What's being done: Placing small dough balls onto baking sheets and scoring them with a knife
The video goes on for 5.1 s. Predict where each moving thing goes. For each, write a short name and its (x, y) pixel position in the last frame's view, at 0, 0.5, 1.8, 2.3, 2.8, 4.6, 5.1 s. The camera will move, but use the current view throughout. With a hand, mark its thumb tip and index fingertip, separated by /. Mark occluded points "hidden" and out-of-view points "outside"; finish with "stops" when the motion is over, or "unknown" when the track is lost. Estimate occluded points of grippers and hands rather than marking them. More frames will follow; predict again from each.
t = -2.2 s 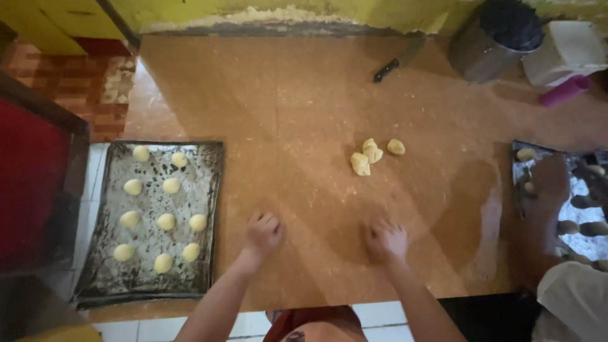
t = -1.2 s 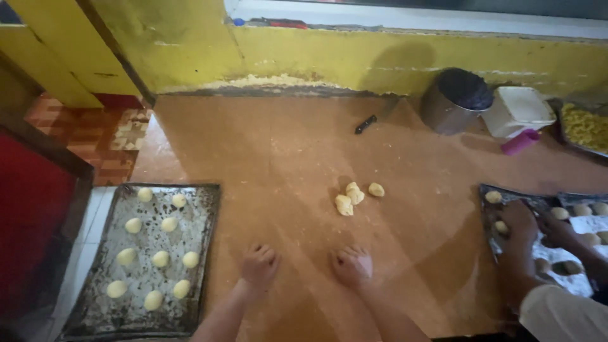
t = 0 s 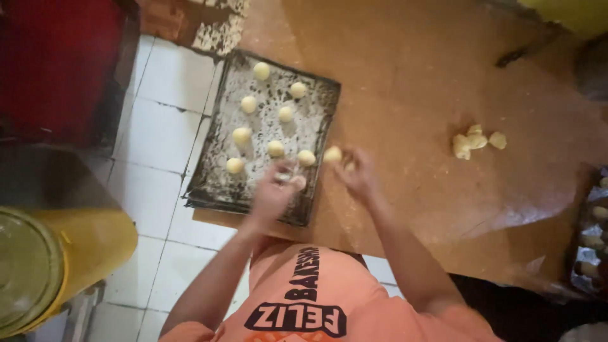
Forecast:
baking sheet with dough balls: (266, 136) (266, 136) (317, 165) (318, 137) stops
empty baking sheet: (223, 208) (242, 223) hidden hidden (386, 318) outside outside
small dough ball: (284, 178) (379, 149) stops
small dough ball: (333, 155) (328, 100) (387, 125) stops
left hand: (299, 181)/(292, 164) (199, 163)/(196, 163) unknown
right hand: (330, 169)/(339, 154) (321, 110)/(333, 96) (353, 183)/(356, 185) (349, 218)/(362, 217) (329, 330)/(341, 329) outside outside

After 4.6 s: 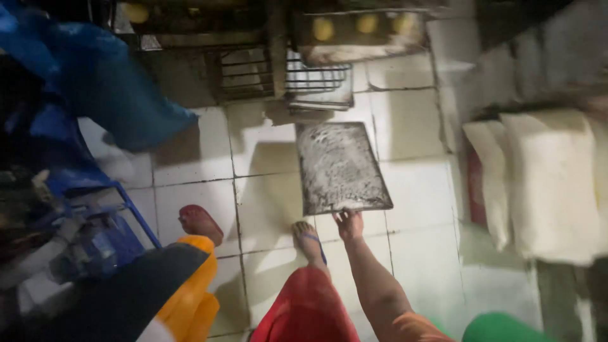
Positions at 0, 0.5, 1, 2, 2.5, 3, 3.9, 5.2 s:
empty baking sheet: (340, 167) (331, 107) (319, 116) hidden hidden hidden hidden hidden
right hand: (345, 207)/(352, 202) (335, 127)/(333, 128) (320, 217)/(325, 208) outside outside outside outside outside

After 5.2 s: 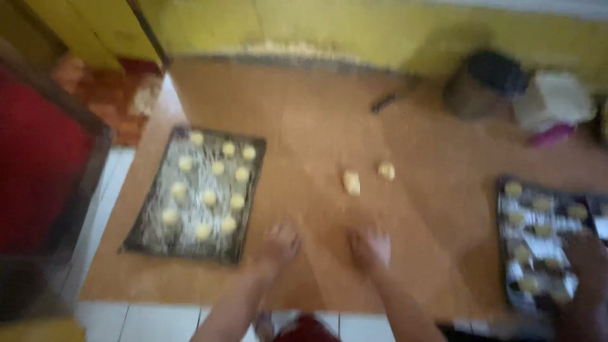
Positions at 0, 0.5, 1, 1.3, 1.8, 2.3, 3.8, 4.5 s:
small dough ball: hidden hidden hidden hidden (249, 216) hidden (286, 176) (286, 176)
small dough ball: hidden hidden hidden hidden (329, 216) (302, 167) stops
left hand: (297, 240)/(289, 245) (301, 229)/(295, 231) (300, 229)/(294, 232) (289, 246)/(283, 250) (287, 224)/(288, 217) (278, 176)/(282, 167) (299, 237)/(293, 235) (286, 251)/(282, 251)
right hand: (353, 238)/(355, 236) (350, 234)/(355, 234) (344, 236)/(351, 241) (345, 246)/(353, 254) (327, 222)/(331, 211) (329, 174)/(336, 168) (350, 254)/(356, 247) (358, 246)/(363, 251)

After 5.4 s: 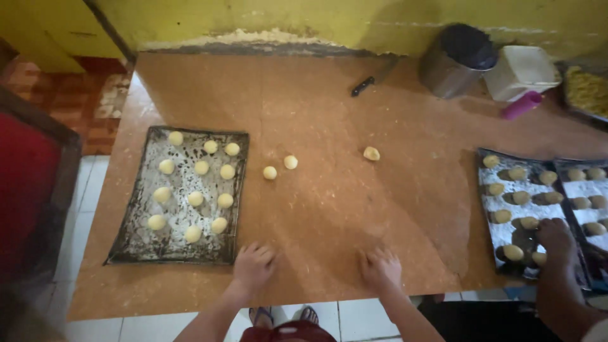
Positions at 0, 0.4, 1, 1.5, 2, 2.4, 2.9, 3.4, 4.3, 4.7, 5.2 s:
small dough ball: hidden hidden hidden (343, 254) (276, 179) stops
small dough ball: hidden hidden hidden (258, 271) (254, 206) stops
small dough lump: (371, 154) (371, 154) (371, 154) (371, 154) (347, 160) hidden hidden hidden hidden hidden hidden
left hand: (278, 257)/(273, 258) (308, 248)/(311, 246) (397, 295)/(393, 286) (262, 276)/(259, 266) (256, 216)/(251, 202) (251, 272)/(247, 270) (255, 274)/(249, 268) (255, 274)/(247, 266) (253, 278)/(246, 270) (254, 272)/(246, 268) (254, 273)/(247, 266)
right hand: (357, 252)/(365, 261) (382, 291)/(390, 301) (396, 283)/(402, 286) (336, 254)/(347, 249) (308, 172)/(315, 164) (339, 229)/(347, 231) (340, 217)/(346, 226) (331, 199)/(337, 200) (323, 188)/(329, 191) (324, 179)/(332, 185) (318, 179)/(325, 183)

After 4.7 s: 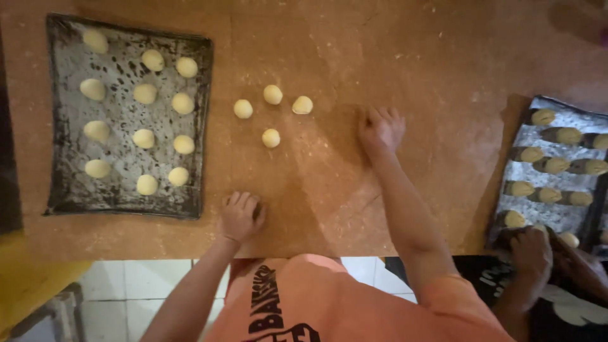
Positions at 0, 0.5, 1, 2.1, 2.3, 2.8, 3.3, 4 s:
small dough ball: (243, 109) (243, 109) (243, 109) (243, 109) (243, 109) (243, 109) (281, 205) (322, 306)
small dough ball: (273, 94) (273, 94) (273, 94) (273, 94) (273, 94) (273, 94) (283, 95) (341, 310)
small dough ball: (302, 105) (302, 105) (302, 105) (302, 105) (302, 105) (302, 106) (282, 171) outside
small dough ball: (271, 138) (271, 138) (271, 138) (271, 138) (271, 138) (271, 138) (273, 159) outside
small dough ball: (179, 176) (179, 176) (179, 176) (178, 174) (166, 174) (175, 180) (175, 180) hidden
small dough ball: (146, 185) (146, 185) (146, 185) (143, 161) (142, 181) (142, 181) (142, 181) hidden
left hand: (266, 205)/(258, 199) (267, 205)/(260, 198) (264, 207)/(256, 202) (163, 195)/(160, 189) (153, 205)/(150, 192) (202, 127)/(208, 111) (283, 101)/(287, 80) (334, 311)/(348, 308)
right hand: (363, 112)/(370, 121) (354, 110)/(361, 116) (359, 135)/(366, 131) (181, 185)/(185, 174) (172, 173)/(181, 165) (297, 110)/(307, 96) (269, 165)/(280, 158) outside

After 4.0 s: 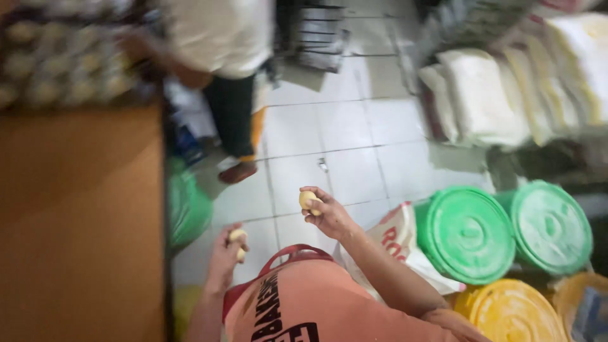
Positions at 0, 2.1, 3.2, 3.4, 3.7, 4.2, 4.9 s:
small dough ball: (240, 255) outside outside outside outside outside outside
small dough ball: (237, 236) outside outside outside outside outside hidden
left hand: (241, 242)/(240, 227) outside outside outside outside outside outside
right hand: (305, 203)/(303, 192) outside outside outside outside outside outside

